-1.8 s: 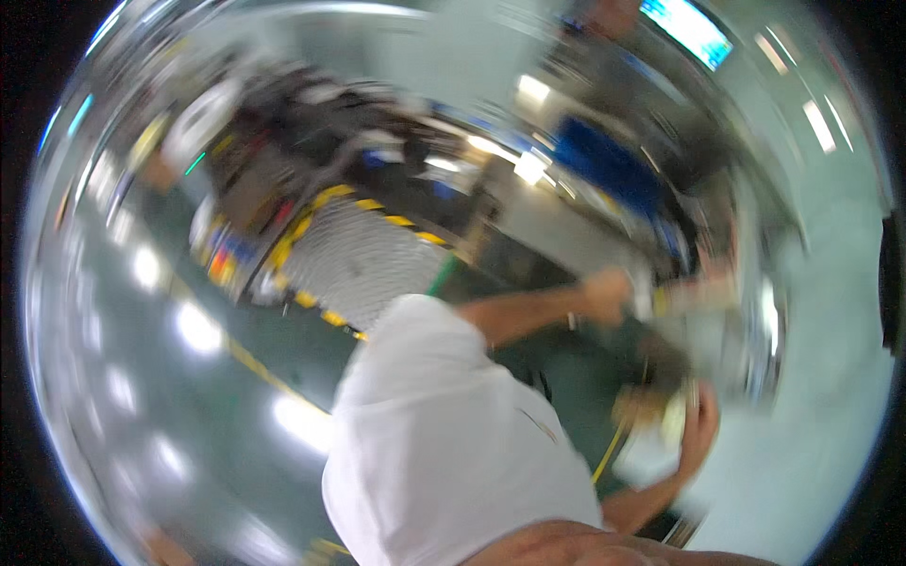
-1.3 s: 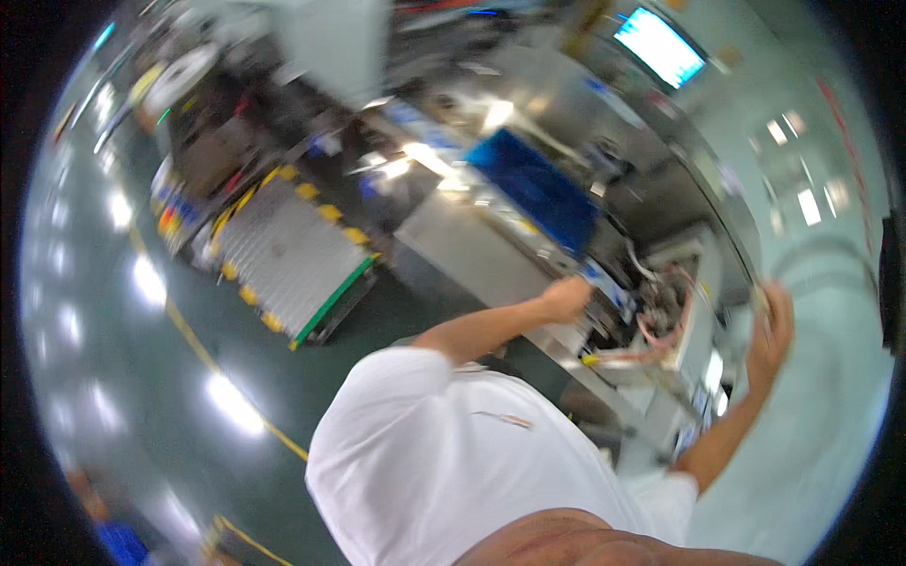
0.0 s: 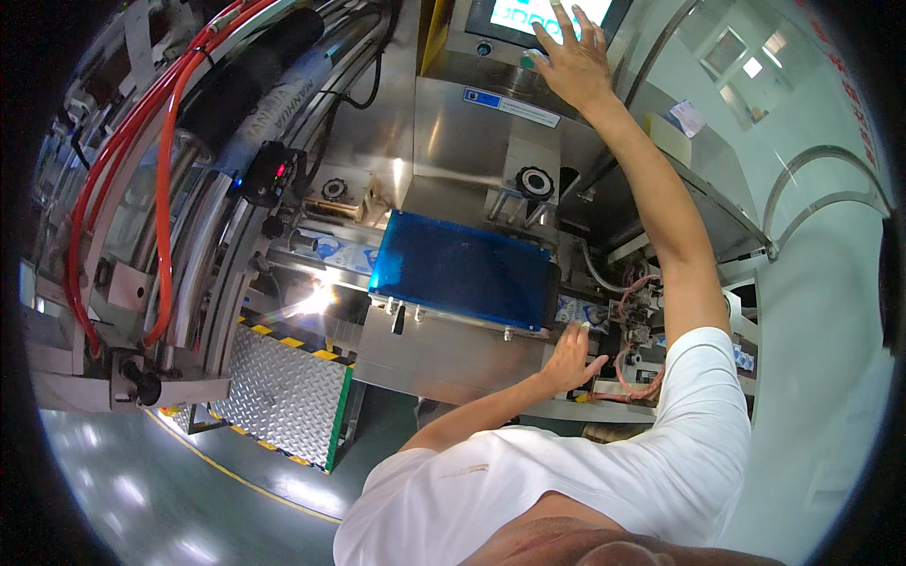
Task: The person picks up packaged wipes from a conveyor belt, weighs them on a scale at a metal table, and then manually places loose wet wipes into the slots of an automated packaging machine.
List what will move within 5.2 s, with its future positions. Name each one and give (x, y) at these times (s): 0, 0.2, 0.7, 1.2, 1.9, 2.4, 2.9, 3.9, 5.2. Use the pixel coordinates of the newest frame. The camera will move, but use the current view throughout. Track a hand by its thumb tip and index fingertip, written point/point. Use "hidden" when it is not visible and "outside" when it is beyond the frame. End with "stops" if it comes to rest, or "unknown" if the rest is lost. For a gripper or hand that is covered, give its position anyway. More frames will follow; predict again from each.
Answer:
left hand: (604, 358)/(583, 325) (605, 362)/(585, 328) (614, 324)/(591, 309) (605, 316)/(578, 300) (557, 340)/(549, 300) (558, 337)/(552, 301) (566, 332)/(555, 300) (594, 337)/(578, 296) (564, 337)/(553, 300)
right hand: (538, 53)/(538, 23) (546, 58)/(549, 26) (727, 181)/(736, 153) (800, 326)/(814, 306) (780, 388)/(789, 369) (777, 392)/(786, 373) (787, 395)/(795, 374) (798, 326)/(809, 306) (777, 393)/(782, 377)

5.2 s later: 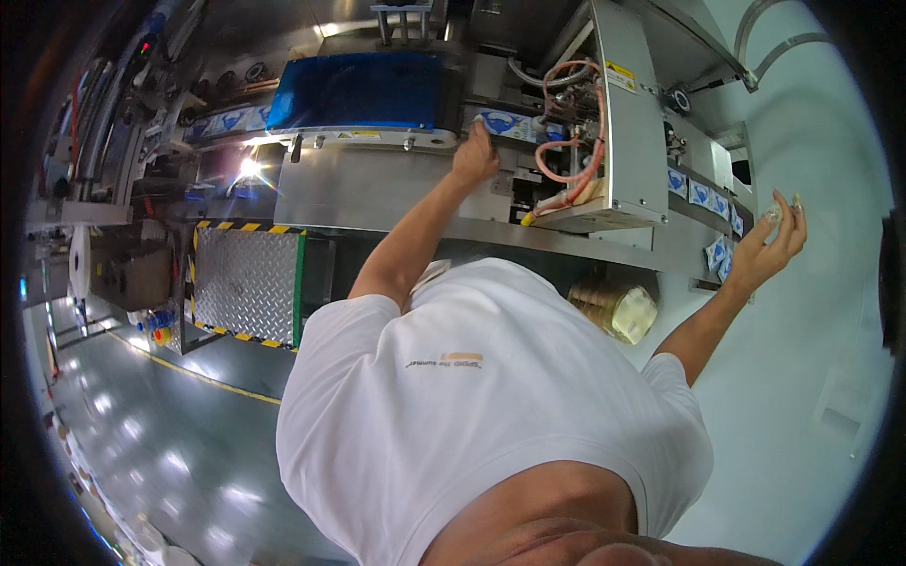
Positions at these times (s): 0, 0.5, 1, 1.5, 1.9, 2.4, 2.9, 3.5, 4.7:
left hand: (497, 158)/(477, 120) (497, 159)/(475, 119) (497, 152)/(477, 117) (515, 142)/(498, 107) (512, 145)/(492, 106) (495, 160)/(473, 117) (495, 154)/(482, 120) (495, 154)/(473, 119) (518, 138)/(503, 105)
right hand: (774, 214)/(777, 192) (779, 194)/(784, 168) (780, 176)/(783, 152) (780, 130)/(791, 121) (761, 104)/(772, 89) (764, 183)/(771, 163) (757, 177)/(761, 158) (761, 168)/(765, 149) (775, 131)/(790, 119)

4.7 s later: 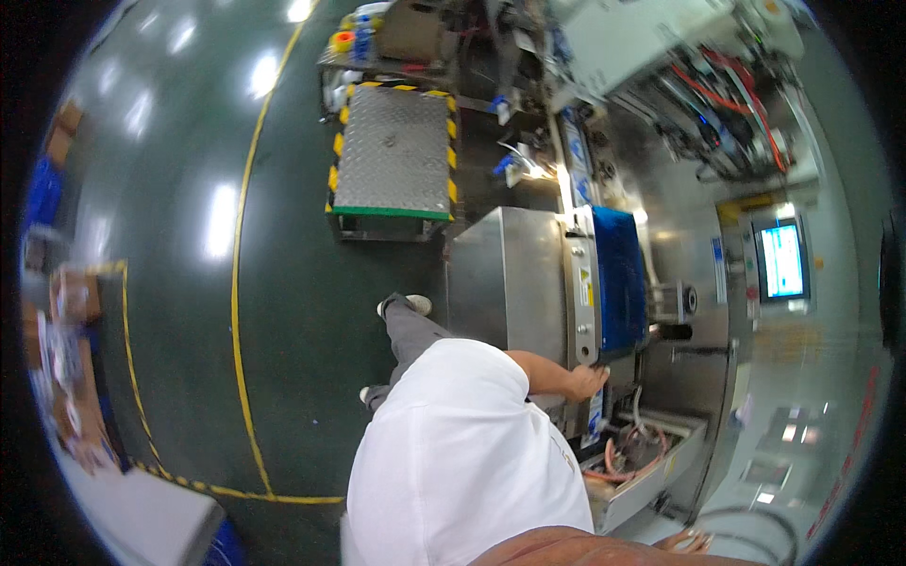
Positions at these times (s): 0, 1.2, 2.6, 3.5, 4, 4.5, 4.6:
left hand: (585, 384)/(606, 364) (567, 375)/(593, 350) (491, 268)/(466, 273) (482, 279)/(452, 272) (481, 273)/(458, 274) (439, 358)/(435, 348) (454, 412)/(457, 405)
right hand: (701, 525)/(714, 526) (686, 512)/(698, 505) (748, 250)/(765, 240) (751, 272)/(768, 262) (754, 274)/(770, 266) unknown

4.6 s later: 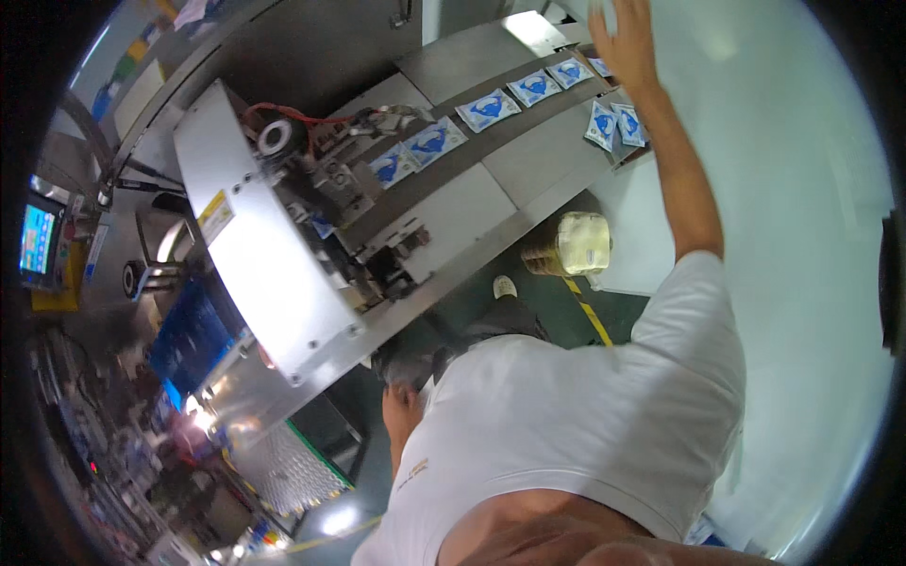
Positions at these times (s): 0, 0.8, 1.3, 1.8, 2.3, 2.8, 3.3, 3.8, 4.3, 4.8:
blue dolphin wipes pack: (487, 109) (487, 109) (487, 109) (490, 117) (510, 121) (519, 126) (523, 115) (534, 111) (542, 92) (596, 70)
blue dolphin wipes pack: (534, 88) (534, 88) (532, 82) (556, 66) hidden hidden hidden hidden hidden hidden
blue dolphin wipes pack: (569, 72) (569, 72) (569, 72) (595, 64) hidden hidden hidden hidden hidden hidden
empty blue wrapper: (435, 141) (415, 157) (447, 163) (481, 170) (519, 159) (503, 159) (530, 178) (557, 163) (539, 163) (529, 191)
left hand: (411, 391)/(404, 385) (448, 141)/(442, 132) (473, 123)/(438, 125) (463, 135)/(455, 141) (489, 128)/(490, 132) (480, 124)/(483, 130) (500, 144)/(507, 157) (554, 146)/(553, 147) (553, 161)/(552, 162) (542, 184)/(526, 177)
right hand: (586, 12)/outside (550, 101)/(523, 77) (545, 100)/(522, 78) (576, 82)/(555, 61) (527, 151)/(497, 108) (527, 117)/(507, 146) (535, 97)/(498, 117) (553, 89)/(509, 122) (564, 79)/(513, 102) (597, 76)/(600, 54)

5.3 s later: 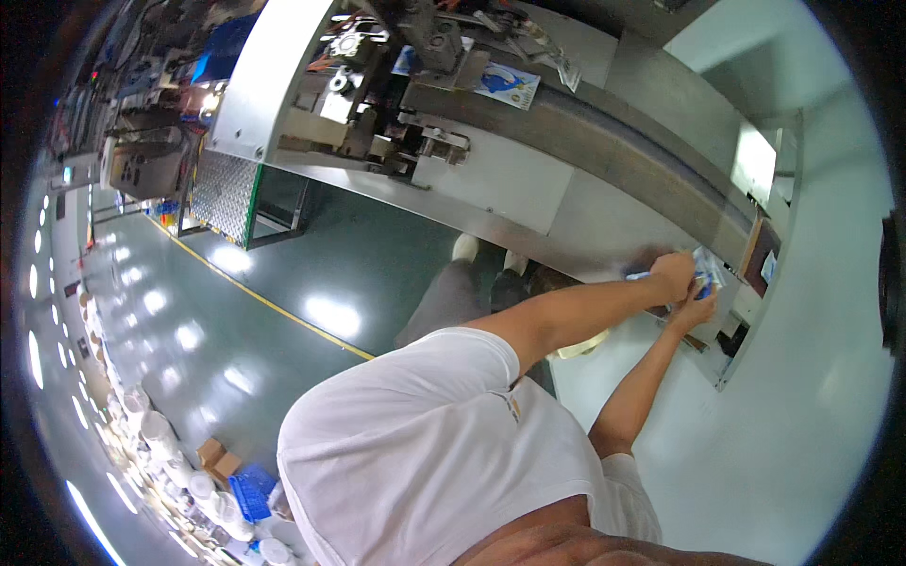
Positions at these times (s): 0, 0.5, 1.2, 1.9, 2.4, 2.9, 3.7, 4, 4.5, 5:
empty blue wrapper: (640, 277) (451, 296) (185, 340) (141, 318) (137, 292) (125, 259) (115, 233) (114, 226) (100, 218) (87, 212)
bunch of dolphin wipes packs: (704, 276) (456, 275) (159, 325) (131, 306) (131, 280) (122, 246) (113, 222) (111, 216) (97, 209) (86, 204)
white folded wipes stack: hidden hidden hidden hidden hidden hidden (145, 83) (130, 91) (105, 151) (88, 163)
left hand: (679, 291)/(678, 270) (479, 268)/(482, 255) (172, 316)/(175, 311) (132, 306)/(135, 303) (131, 277)/(135, 277) (122, 244)/(125, 247) (113, 221)/(116, 224) (111, 215)/(114, 216) (98, 208)/(101, 208) (87, 204)/(89, 204)
right hand: (697, 279)/(713, 284) (488, 235)/(486, 228) (157, 313)/(162, 307) (116, 243)/(118, 242) (107, 178)/(110, 177) (128, 101)/(134, 101) (149, 75)/(157, 71) (135, 86)/(141, 81) (110, 144)/(112, 143) (91, 160)/(92, 159)

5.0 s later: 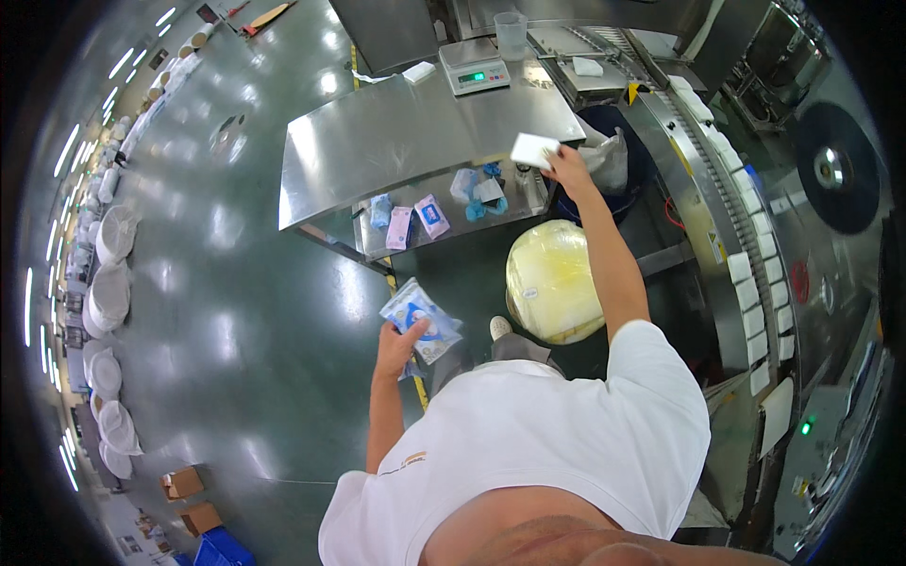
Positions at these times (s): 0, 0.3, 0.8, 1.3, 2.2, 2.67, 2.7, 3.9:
empty blue wrapper: (409, 369) (368, 291) (367, 158) (451, 140) (581, 129) hidden hidden hidden
bunch of dolphin wipes packs: (420, 320) (379, 247) (394, 132) (394, 113) (384, 108) stops
white folded wipes stack: (535, 150) (485, 67) (469, 51) (469, 51) (469, 51) (469, 51) (469, 51) (432, 57)
left hand: (422, 324)/(419, 317) (379, 239)/(376, 240) (395, 123)/(393, 132) (384, 104)/(369, 111) (494, 148)/(495, 146) (444, 142)/(442, 141) (443, 137)/(441, 135) (430, 65)/(425, 61)
right hand: (542, 154)/(539, 152) (493, 69)/(494, 69) (504, 75)/(509, 72) (429, 136)/(435, 132) (592, 121)/(586, 129) (572, 108)/(573, 103) (567, 105)/(568, 101) (449, 64)/(455, 62)

